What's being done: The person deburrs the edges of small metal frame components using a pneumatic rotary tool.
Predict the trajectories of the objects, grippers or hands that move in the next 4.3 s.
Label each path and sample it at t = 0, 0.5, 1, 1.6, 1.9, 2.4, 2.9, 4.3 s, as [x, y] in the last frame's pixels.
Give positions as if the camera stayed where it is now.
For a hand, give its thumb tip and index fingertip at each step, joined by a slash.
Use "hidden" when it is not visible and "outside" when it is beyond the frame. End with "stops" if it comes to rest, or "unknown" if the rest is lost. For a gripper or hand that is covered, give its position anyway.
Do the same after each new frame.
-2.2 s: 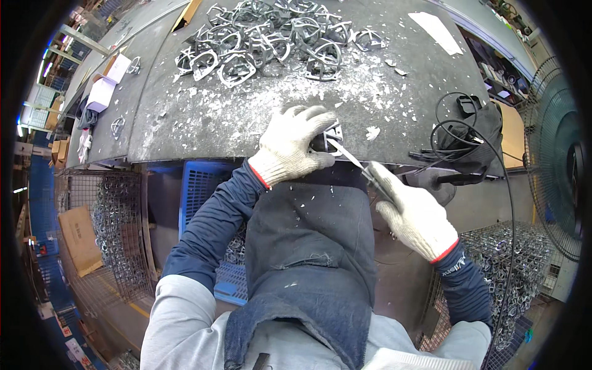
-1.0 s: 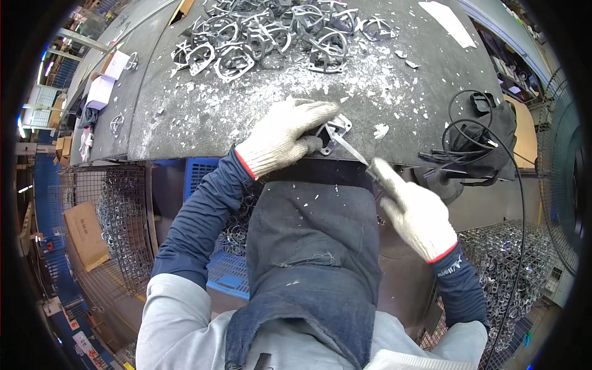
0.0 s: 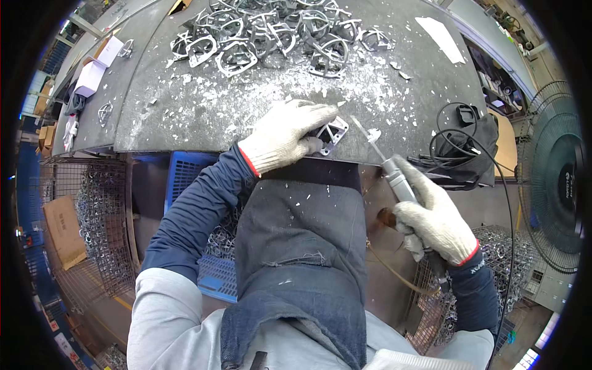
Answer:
pneumatic deburring tool: [406, 194] [385, 181] [385, 180] [383, 181] [380, 219] [367, 211] [365, 213] [380, 189]
right hand: [401, 212]/[397, 167] [381, 193]/[377, 157] [382, 190]/[376, 156] [386, 195]/[380, 154] [380, 231]/[376, 190] [365, 219]/[361, 183] [363, 226]/[360, 186] [380, 204]/[375, 163]

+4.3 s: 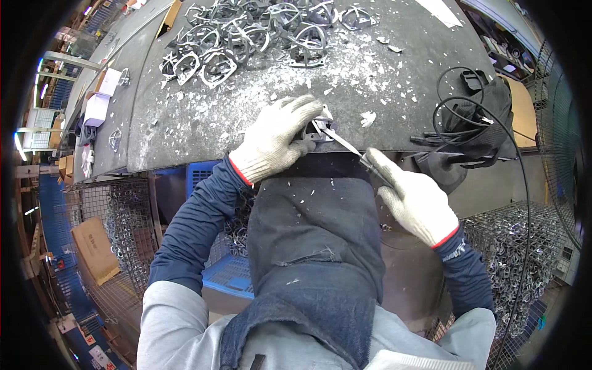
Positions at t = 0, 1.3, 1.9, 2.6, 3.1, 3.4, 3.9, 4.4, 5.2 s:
pneumatic deburring tool: [382, 177] [379, 186] [389, 158] [379, 201] [373, 209] [376, 191] [396, 190] [387, 177] [412, 188]
left hand: [308, 147]/[319, 106] [306, 150]/[318, 106] [303, 146]/[323, 108] [304, 149]/[321, 109] [309, 151]/[322, 109] [308, 151]/[321, 109] [308, 150]/[324, 109] [306, 152]/[327, 111] [310, 151]/[331, 111]
right hand: [384, 193]/[373, 150] [381, 199]/[370, 155] [397, 170]/[374, 136] [378, 216]/[367, 177] [371, 221]/[370, 164] [374, 202]/[360, 167] [396, 202]/[386, 168] [376, 173]/[379, 161] [410, 194]/[398, 157]

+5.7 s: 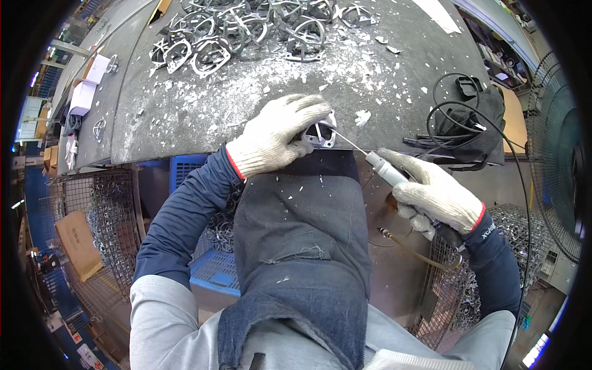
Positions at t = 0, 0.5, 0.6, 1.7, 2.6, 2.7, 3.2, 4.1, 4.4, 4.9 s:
pneumatic deburring tool: [399, 182] [400, 184] [388, 179] [390, 193] [374, 202] [371, 202] [357, 213] [400, 196] [374, 177] [386, 168]
right hand: [400, 195]/[386, 162] [396, 191]/[387, 164] [391, 188]/[381, 155] [389, 202]/[384, 163] [371, 220]/[371, 168] [371, 223]/[372, 170] [353, 233]/[361, 184] [397, 210]/[396, 164] [383, 186]/[366, 153] [389, 180]/[374, 141]

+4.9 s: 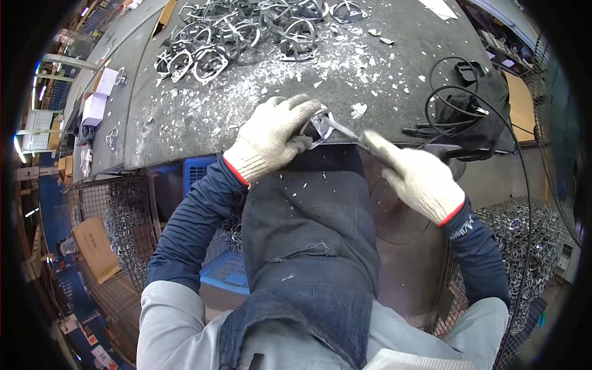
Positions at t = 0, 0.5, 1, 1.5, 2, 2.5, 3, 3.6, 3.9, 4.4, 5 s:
pneumatic deburring tool: [384, 159] [378, 187] [377, 190] [396, 202] [374, 196] [371, 194] [375, 203] [370, 196] [373, 191] [379, 171] [392, 160]
left hand: [306, 144]/[319, 102] [304, 146]/[316, 103] [304, 146]/[316, 103] [304, 147]/[318, 103] [303, 144]/[316, 103] [299, 144]/[314, 104] [300, 143]/[312, 104] [299, 146]/[313, 105] [298, 146]/[314, 106] [301, 144]/[318, 106] [311, 145]/[331, 110]
right hand: [388, 172]/[369, 133] [385, 193]/[366, 158] [373, 203]/[361, 165] [390, 217]/[376, 172] [369, 205]/[357, 163] [368, 204]/[356, 166] [372, 217]/[361, 177] [365, 203]/[353, 169] [367, 201]/[355, 168] [379, 184]/[363, 137] [386, 175]/[375, 136]

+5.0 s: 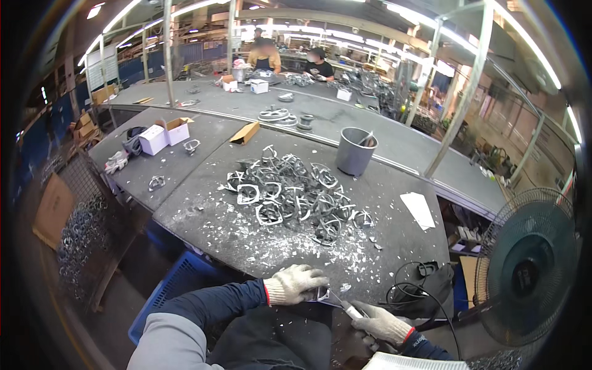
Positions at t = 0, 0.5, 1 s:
pneumatic deburring tool: [359, 318] [343, 333] [358, 320]
right hand: [353, 325]/[351, 304] [339, 337]/[332, 313] [362, 329]/[355, 302]

